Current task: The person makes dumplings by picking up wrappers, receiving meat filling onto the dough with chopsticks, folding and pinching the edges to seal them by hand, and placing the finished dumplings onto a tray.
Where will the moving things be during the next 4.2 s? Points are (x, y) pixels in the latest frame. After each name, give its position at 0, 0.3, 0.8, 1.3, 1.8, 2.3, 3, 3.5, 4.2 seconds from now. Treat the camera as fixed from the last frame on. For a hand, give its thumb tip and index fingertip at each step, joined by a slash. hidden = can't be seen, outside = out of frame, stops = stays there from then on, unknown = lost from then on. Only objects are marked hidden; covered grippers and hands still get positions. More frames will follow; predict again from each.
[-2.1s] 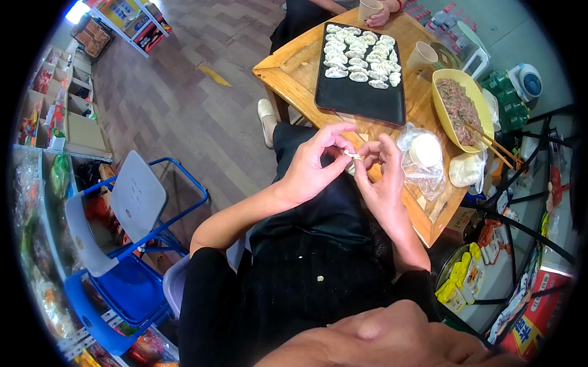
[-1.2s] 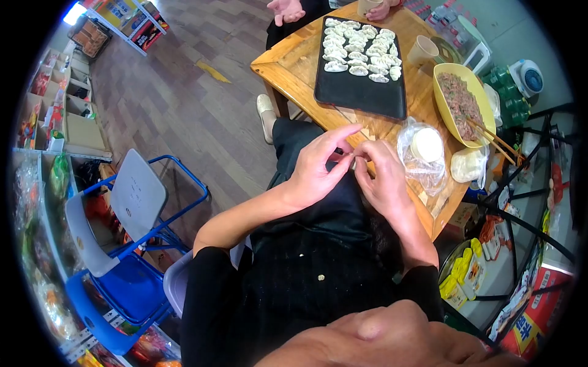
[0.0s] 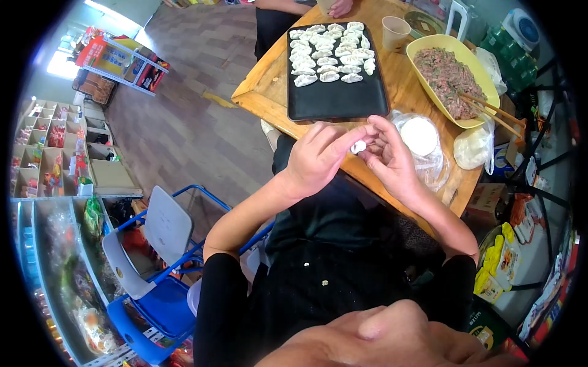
pleated white dumpling: (358, 147) (366, 139) (375, 85) (375, 80) (375, 80) (369, 78) stops
left hand: (343, 145)/(357, 131) (359, 137)/(367, 102) (374, 81)/(382, 61) (373, 76)/(384, 57) (374, 77)/(386, 56) (350, 76)/(362, 54) (353, 75)/(363, 56) (370, 83)/(378, 67) (416, 155)/(423, 145)
right hand: (362, 155)/(367, 119) (373, 146)/(378, 110) (390, 173)/(385, 158) (395, 183)/(390, 169) (394, 180)/(389, 165) (394, 178)/(389, 166) (393, 177)/(387, 166) (390, 185)/(386, 177) (378, 205)/(374, 200)

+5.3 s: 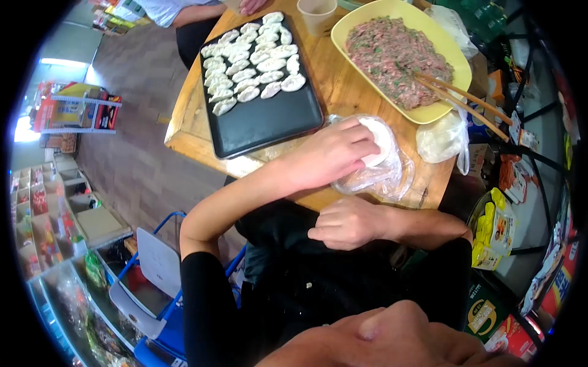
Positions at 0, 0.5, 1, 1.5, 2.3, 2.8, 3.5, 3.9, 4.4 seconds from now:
round white dumpling wrapper: hidden hidden hidden hidden hidden (369, 151) (379, 152) (362, 181) (324, 201)
left hand: (361, 168)/(375, 154) (356, 174)/(363, 164) (360, 170)/(366, 160) (360, 165)/(362, 160) (354, 170)/(364, 162) (364, 147)/(361, 144) (364, 170)/(368, 165) (349, 191)/(348, 186) (321, 219)/(318, 211)
right hand: (324, 236)/(318, 234) (326, 240)/(320, 236) (328, 240)/(322, 236) (327, 237)/(323, 233) (326, 235)/(324, 232) (325, 222)/(317, 220) (386, 143)/(370, 144) (366, 192)/(364, 168) (333, 218)/(330, 190)

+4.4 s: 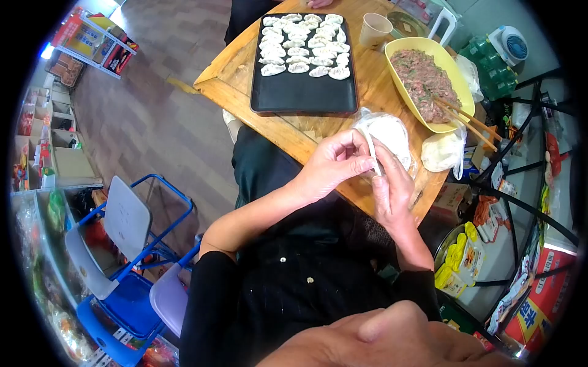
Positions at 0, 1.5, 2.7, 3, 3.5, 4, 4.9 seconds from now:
round white dumpling wrapper: (372, 151) (356, 133) (358, 147) (356, 150) stops
left hand: (371, 162)/(365, 159) (355, 145)/(355, 145) (345, 144)/(345, 145) (351, 154)/(353, 148) (356, 165)/(356, 150) (354, 164)/(354, 151) (349, 158)/(348, 150)
right hand: (371, 171)/(377, 145) (366, 148)/(361, 140) (373, 144)/(360, 142) (363, 153)/(355, 151) (366, 152)/(357, 154) (367, 151)/(359, 153) (360, 149)/(355, 154)

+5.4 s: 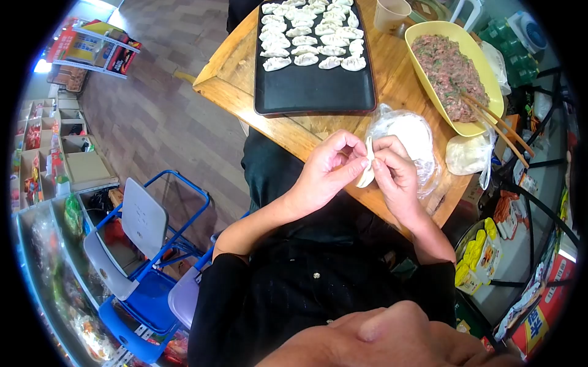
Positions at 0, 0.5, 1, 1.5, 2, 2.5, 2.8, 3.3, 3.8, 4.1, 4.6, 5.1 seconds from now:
round white dumpling wrapper: (368, 162) (368, 161) (369, 163) (439, 141) (445, 144) (404, 148) (390, 167) (382, 165) (380, 157) stops
round white dumpling wrapper: hidden hidden (354, 161) (363, 126) (412, 130) (410, 133) stops
left hand: (365, 163)/(363, 153) (366, 168)/(360, 157) (360, 166)/(362, 150) (363, 129)/(363, 123) (415, 161)/(423, 155) (386, 155)/(382, 130) (386, 166)/(383, 162) (379, 163)/(377, 162) (378, 173)/(376, 159) (376, 171)/(375, 159) (378, 167)/(379, 159) (380, 166)/(379, 159)
right hand: (371, 161)/(369, 162) (372, 161)/(370, 161) (379, 162)/(376, 161) (463, 143)/(451, 132) (472, 149)/(461, 124) (430, 157)/(417, 152) (392, 178)/(389, 174) (387, 174)/(387, 175) (380, 175)/(384, 170) (378, 181)/(384, 170) (380, 179)/(388, 170) (384, 174)/(390, 170)

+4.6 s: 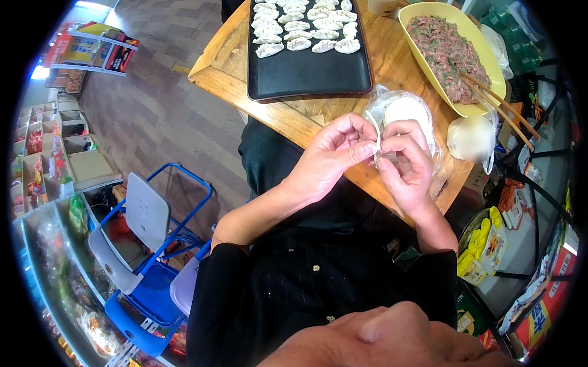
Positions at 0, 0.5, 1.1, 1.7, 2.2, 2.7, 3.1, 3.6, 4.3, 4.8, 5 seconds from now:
round white dumpling wrapper: (377, 137) (377, 137) (376, 143) (367, 139) (366, 137) (363, 133) (361, 138) (352, 136) (328, 136) (293, 135) (295, 137)
round white dumpling wrapper: hidden hidden hidden hidden hidden hidden hidden (364, 135) (358, 130) (393, 136) (404, 118)
left hand: (371, 146)/(372, 138) (373, 145)/(373, 138) (374, 145)/(370, 132) (366, 141)/(360, 124) (368, 140)/(361, 126) (365, 143)/(359, 126) (358, 137)/(356, 132) (346, 136)/(343, 137) (301, 133)/(315, 126) (265, 134)/(295, 115) (272, 137)/(296, 118)
right hand: (375, 160)/(383, 150) (380, 155)/(386, 150) (380, 151)/(384, 148) (378, 146)/(379, 144) (369, 145)/(369, 149) (367, 144)/(369, 149) (368, 142)/(367, 147) (372, 138)/(367, 145) (366, 141)/(356, 139) (408, 144)/(395, 130) (420, 119)/(409, 114)

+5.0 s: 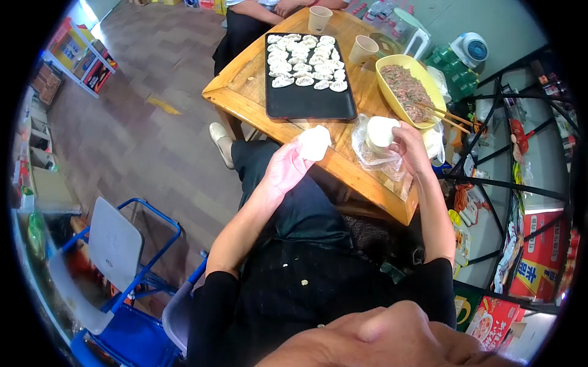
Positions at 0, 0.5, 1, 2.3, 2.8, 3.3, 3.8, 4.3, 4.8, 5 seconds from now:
round white dumpling wrapper: (313, 143) (311, 149) (312, 156) (326, 167) (333, 171) (310, 164) (348, 125) (376, 112) (361, 121) (362, 119)
left hand: (298, 141)/(312, 131) (299, 147)/(313, 136) (298, 150)/(316, 141) (313, 158)/(326, 152) (318, 162)/(320, 160) (283, 133)/(322, 143) (341, 108)/(363, 111) (374, 103)/(388, 104) (357, 106)/(372, 110) (353, 100)/(373, 106)
right hand: (396, 127)/(389, 126) (396, 137)/(395, 139) (396, 125)/(394, 128) (334, 165)/(334, 168) (337, 167)/(344, 167) (318, 157)/(321, 151) (441, 138)/(444, 129) (440, 103)/(435, 101) (455, 105)/(453, 105) (447, 104)/(445, 104)

